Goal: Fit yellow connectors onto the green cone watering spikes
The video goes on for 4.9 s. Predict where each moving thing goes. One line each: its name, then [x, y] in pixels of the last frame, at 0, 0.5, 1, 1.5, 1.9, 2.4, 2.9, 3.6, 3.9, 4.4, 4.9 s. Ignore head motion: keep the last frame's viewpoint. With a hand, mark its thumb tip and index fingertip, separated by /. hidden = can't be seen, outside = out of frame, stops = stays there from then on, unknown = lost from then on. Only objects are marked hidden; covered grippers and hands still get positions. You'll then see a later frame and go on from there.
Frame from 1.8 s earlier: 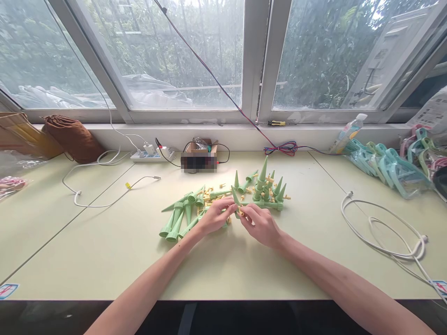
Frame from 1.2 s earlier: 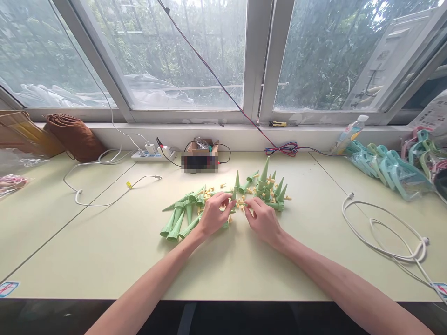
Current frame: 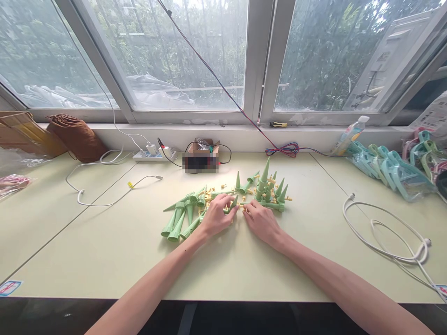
green cone watering spike: [235, 202] [235, 207] [234, 206] [227, 196] [227, 195] [225, 192] [228, 195] [231, 197] stops
left hand: [236, 206]/[236, 206] [240, 209]/[239, 205] [239, 208]/[237, 209] [233, 198]/[233, 203] [234, 198]/[232, 205] [232, 196]/[234, 198] [235, 198]/[235, 198] [236, 201]/[239, 201] stops
right hand: [246, 211]/[244, 213] [247, 210]/[246, 213] [247, 209]/[246, 213] [245, 211]/[246, 214] [244, 213]/[245, 216] [245, 208]/[246, 213] [253, 204]/[248, 204] [247, 206]/[246, 206] [247, 206]/[245, 207] stops

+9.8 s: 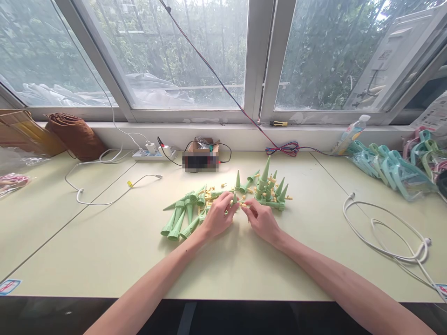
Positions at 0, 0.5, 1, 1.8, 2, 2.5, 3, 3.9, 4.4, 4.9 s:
green cone watering spike: [235, 199] [235, 199] [235, 199] [235, 198] [235, 198] [236, 199] [228, 192] [239, 167] stops
yellow connector: [243, 205] [243, 205] [243, 206] [243, 206] [243, 206] [243, 206] [237, 205] [244, 169] stops
left hand: [237, 204]/[235, 209] [237, 204]/[235, 209] [237, 204]/[237, 209] [237, 204]/[237, 208] [237, 204]/[237, 208] [237, 204]/[236, 209] [232, 197]/[232, 201] [244, 167]/[238, 174] [243, 169]/[236, 175] [228, 173]/[227, 171]
right hand: [244, 208]/[243, 208] [244, 207]/[243, 210] [244, 207]/[245, 215] [244, 208]/[244, 211] [244, 209]/[244, 213] [244, 208]/[246, 217] [241, 209]/[253, 221] [231, 224]/[244, 233] stops

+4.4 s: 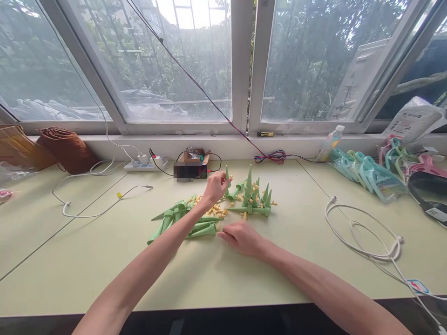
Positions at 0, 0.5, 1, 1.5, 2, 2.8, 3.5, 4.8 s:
green cone watering spike: hidden [209, 202] [214, 201] [215, 191] [212, 194] [210, 198] stops
left hand: [232, 178]/[225, 184] [217, 182]/[217, 181] [214, 204]/[207, 206] [212, 197]/[211, 199] [217, 200]/[217, 201] [217, 203]/[217, 205] [217, 204]/[218, 201] [219, 205]/[220, 201]
right hand: [219, 234]/[231, 242] [221, 231]/[233, 240] [222, 229]/[233, 240] [224, 224]/[233, 235] [231, 217]/[224, 213] [226, 224]/[223, 222] [233, 222]/[223, 217] [229, 219]/[228, 223]

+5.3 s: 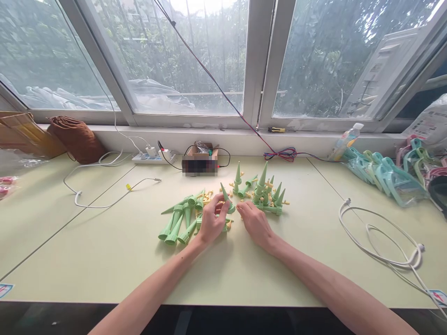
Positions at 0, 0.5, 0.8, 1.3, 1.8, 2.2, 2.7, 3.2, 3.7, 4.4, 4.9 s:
green cone watering spike: [226, 195] [235, 203] [229, 197] [229, 197] [231, 198] [232, 200] [233, 202] [232, 200] [229, 197] [232, 201] [237, 207]
left hand: [230, 202]/[232, 196] [237, 210]/[239, 207] [233, 205]/[235, 201] [233, 203]/[235, 197] [233, 203]/[236, 198] [233, 206]/[237, 202] [234, 209]/[238, 204] [234, 207]/[237, 202] [232, 203]/[234, 197] [233, 207]/[236, 200] [237, 213]/[240, 200]

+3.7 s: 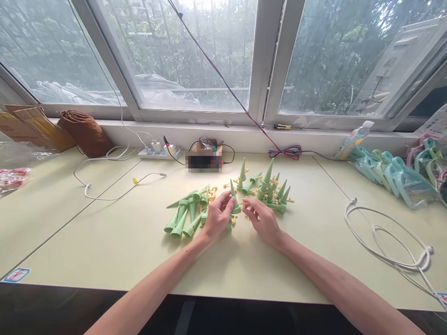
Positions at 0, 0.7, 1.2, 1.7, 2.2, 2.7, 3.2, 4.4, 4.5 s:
green cone watering spike: [233, 193] [236, 196] [241, 203] [247, 207] [247, 207] [246, 205] [248, 208] [239, 196] [238, 196]
yellow connector: [244, 203] [243, 207] [245, 210] [247, 209] [250, 208] [252, 208] [253, 210] [246, 206] [246, 206]
left hand: [236, 199]/[238, 193] [237, 203]/[239, 196] [240, 208]/[244, 196] [245, 215]/[252, 198] [247, 216]/[252, 198] [246, 214]/[250, 210] [249, 218]/[248, 216] [243, 205]/[239, 211] [243, 205]/[239, 212]
right hand: [246, 209]/[241, 202] [245, 212]/[242, 208] [249, 208]/[245, 212] [254, 206]/[254, 217] [254, 205]/[256, 216] [256, 204]/[259, 216] [256, 204]/[256, 214] [247, 209]/[245, 204] [246, 210]/[244, 205]

